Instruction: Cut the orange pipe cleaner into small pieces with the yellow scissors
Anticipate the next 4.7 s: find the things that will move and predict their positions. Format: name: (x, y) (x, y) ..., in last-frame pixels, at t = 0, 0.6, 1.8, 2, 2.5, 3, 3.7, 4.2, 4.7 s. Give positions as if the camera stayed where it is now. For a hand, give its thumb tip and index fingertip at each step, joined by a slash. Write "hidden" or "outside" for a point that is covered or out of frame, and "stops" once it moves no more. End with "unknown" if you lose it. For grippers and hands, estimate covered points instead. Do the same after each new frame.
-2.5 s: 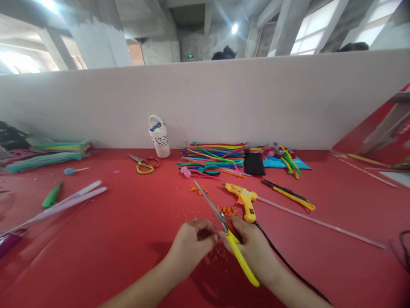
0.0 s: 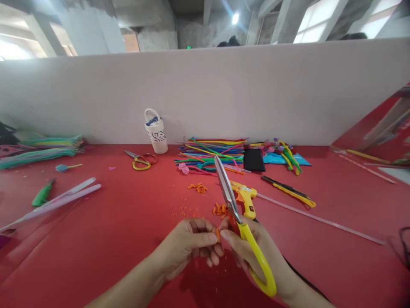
large yellow-handled scissors: (242, 224) (233, 229) (220, 235) (220, 235) (222, 233) (241, 227) (219, 236) stops
short orange pipe cleaner piece: (218, 234) (221, 241) (184, 197) (184, 197) (187, 199) (223, 242) (184, 198) stops
left hand: (218, 235)/(218, 240) (221, 243)/(221, 244) (188, 202)/(190, 204) (188, 203)/(190, 205) (191, 204)/(191, 206) (223, 240)/(225, 247) (190, 203)/(190, 204) stops
right hand: (222, 229)/(222, 234) (221, 232)/(229, 239) (218, 239)/(225, 233) (219, 240)/(226, 235) (219, 235)/(228, 239) (223, 232)/(226, 238) (214, 246)/(229, 243) (216, 239)/(227, 233) (216, 239)/(228, 236)

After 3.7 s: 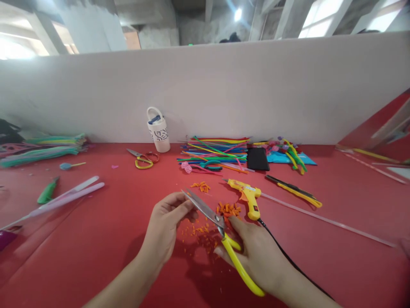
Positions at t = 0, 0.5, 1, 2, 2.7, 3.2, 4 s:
large yellow-handled scissors: (224, 235) (225, 233) (225, 234) (247, 225) (233, 229) (224, 234) (224, 235)
short orange pipe cleaner piece: (188, 197) (189, 196) (189, 196) (226, 236) (198, 203) (188, 196) (187, 196)
left hand: (194, 202)/(195, 203) (192, 200)/(194, 201) (192, 200)/(195, 202) (226, 238)/(228, 245) (201, 208)/(200, 211) (189, 201)/(190, 203) (190, 202)/(192, 205)
right hand: (218, 245)/(234, 242) (220, 239)/(231, 233) (220, 239)/(232, 235) (229, 231)/(230, 234) (223, 238)/(238, 238) (219, 237)/(231, 232) (224, 238)/(232, 236)

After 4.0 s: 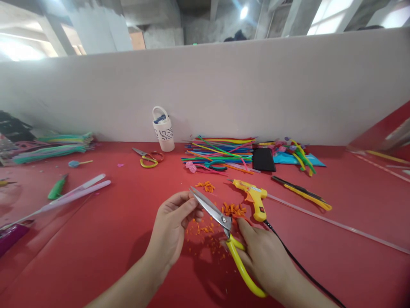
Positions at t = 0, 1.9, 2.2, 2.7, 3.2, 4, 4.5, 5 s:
large yellow-handled scissors: (229, 235) (256, 196) (263, 196) (254, 201) (250, 205) (232, 236) stops
short orange pipe cleaner piece: (193, 195) (245, 205) (252, 198) hidden hidden hidden hidden hidden
short orange pipe cleaner piece: hidden hidden hidden (210, 186) (206, 195) (196, 195) stops
left hand: (196, 201)/(198, 204) (209, 211)/(207, 220) (201, 204)/(202, 208) (208, 189)/(210, 192) (205, 196)/(207, 194) (200, 200)/(200, 202) stops
right hand: (229, 238)/(237, 237) (247, 204)/(253, 211) (250, 201)/(261, 212) (245, 208)/(252, 213) (241, 212)/(252, 220) (230, 239)/(242, 239) stops

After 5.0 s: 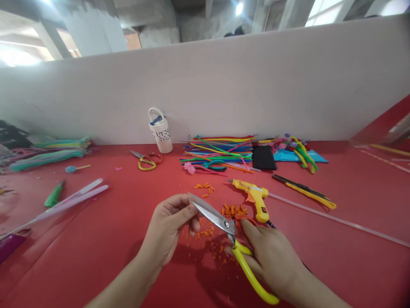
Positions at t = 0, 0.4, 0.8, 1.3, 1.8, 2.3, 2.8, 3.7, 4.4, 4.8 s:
large yellow-handled scissors: (233, 240) (233, 239) (243, 232) (242, 239) (241, 237) (242, 230) (231, 240) stops
short orange pipe cleaner piece: (193, 202) (194, 201) (219, 229) (229, 250) (230, 246) (211, 213) (195, 200) (193, 199) stops
left hand: (198, 206)/(199, 207) (198, 206)/(199, 207) (222, 233)/(220, 236) (231, 257)/(232, 259) (230, 252)/(232, 254) (214, 219)/(213, 221) (196, 204)/(197, 210) stops
right hand: (230, 245)/(243, 241) (230, 240)/(245, 242) (232, 234)/(239, 242) (230, 242)/(239, 249) (234, 245)/(241, 249) (230, 239)/(246, 242) (225, 242)/(240, 239) (226, 244)/(240, 240) (225, 245)/(239, 243) (230, 241)/(242, 244)

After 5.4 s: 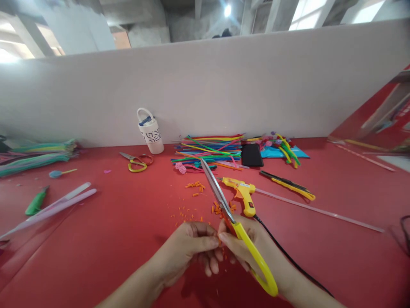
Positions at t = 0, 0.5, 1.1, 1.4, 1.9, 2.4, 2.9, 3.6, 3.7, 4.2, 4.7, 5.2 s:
large yellow-handled scissors: (236, 225) (225, 227) (218, 234) (218, 235) (219, 236) (218, 236) (225, 231) (219, 236) stops
short orange pipe cleaner piece: (220, 242) (197, 211) (179, 197) (178, 198) (179, 199) (179, 199) (190, 204) (181, 198) (180, 197) (185, 201) (180, 196) (180, 197)
left hand: (219, 239)/(223, 246) (200, 217)/(197, 219) (181, 202)/(180, 207) (182, 203)/(181, 207) (181, 203)/(180, 209) (181, 202)/(180, 209) (193, 207)/(194, 212) (183, 202)/(184, 205) (182, 202)/(183, 205) (186, 209)/(191, 213) (181, 203)/(187, 209) (183, 203)/(190, 204)
right hand: (219, 230)/(222, 237) (220, 234)/(234, 239) (215, 239)/(227, 235) (218, 238)/(228, 234) (216, 238)/(226, 236) (216, 239)/(227, 237) (216, 235)/(233, 241) (213, 241)/(227, 236) (213, 240)/(227, 236) (213, 242)/(227, 238) stops

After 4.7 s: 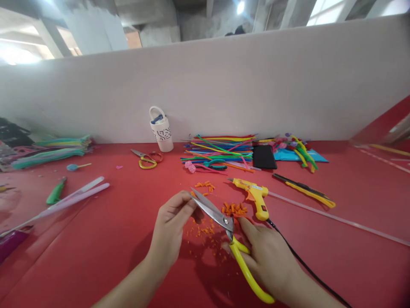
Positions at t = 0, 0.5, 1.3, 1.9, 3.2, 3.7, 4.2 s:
large yellow-handled scissors: (232, 239) (232, 239) (233, 234) (251, 223) (230, 215) (242, 221) (237, 225)
short orange pipe cleaner piece: (193, 194) (194, 195) (193, 196) (231, 239) hidden hidden hidden
short orange pipe cleaner piece: hidden hidden hidden hidden (220, 229) (226, 236) (208, 210)
left hand: (195, 201)/(201, 208) (196, 201)/(204, 202) (194, 201)/(201, 207) (232, 244)/(231, 253) (220, 235)/(219, 236) (226, 237)/(223, 240) (211, 216)/(208, 218)
right hand: (225, 242)/(241, 240) (226, 242)/(240, 242) (229, 236)/(246, 240) (234, 231)/(236, 235) (227, 231)/(235, 233) (228, 230)/(230, 234) (228, 232)/(243, 233)

